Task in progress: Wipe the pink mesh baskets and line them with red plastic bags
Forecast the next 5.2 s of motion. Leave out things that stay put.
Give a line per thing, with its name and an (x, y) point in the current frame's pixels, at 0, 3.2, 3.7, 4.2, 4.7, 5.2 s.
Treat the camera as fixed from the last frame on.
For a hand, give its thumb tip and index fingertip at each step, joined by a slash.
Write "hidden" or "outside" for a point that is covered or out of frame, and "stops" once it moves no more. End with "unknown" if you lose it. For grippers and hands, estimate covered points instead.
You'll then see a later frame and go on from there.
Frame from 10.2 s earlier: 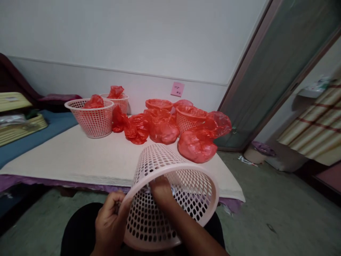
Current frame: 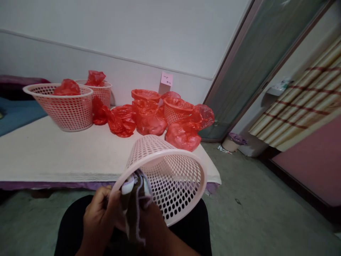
pink mesh basket: (160, 181) (157, 189) (154, 187) (155, 181) (153, 181) (157, 181)
brown and lilac striped cloth: (135, 203) hidden (138, 197) (131, 211) (135, 191) (150, 178)
left hand: (117, 190)/(114, 202) (119, 203)/(117, 212) (112, 191)/(108, 203) (112, 180)/(105, 194) (108, 193)/(106, 205) (119, 195)/(118, 204)
right hand: (132, 201)/(128, 193) (141, 179)/(138, 174) (146, 210)/(138, 205) (134, 224)/(131, 218) (143, 198)/(139, 196) (157, 175)/(153, 171)

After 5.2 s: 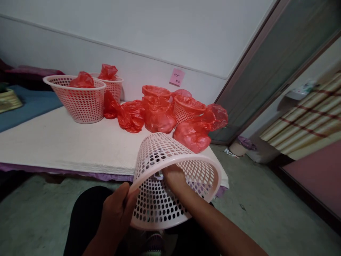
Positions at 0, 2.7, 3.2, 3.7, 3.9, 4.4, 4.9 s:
pink mesh basket: (172, 179) (176, 180) (172, 182) (175, 182) (174, 184) (177, 185) (178, 185)
brown and lilac striped cloth: (159, 175) hidden (141, 201) (144, 199) (144, 193) (160, 176) (166, 182)
left hand: (135, 190)/(133, 198) (137, 180)/(130, 194) (133, 177)/(125, 190) (130, 186)/(128, 197) (130, 183)/(129, 193) (139, 182)/(137, 191) (139, 176)/(135, 188)

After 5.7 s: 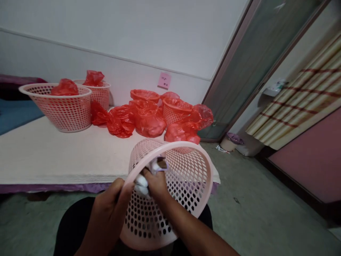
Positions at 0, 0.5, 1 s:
left hand: (131, 185)/(124, 203) (132, 190)/(126, 209) (126, 189)/(121, 207)

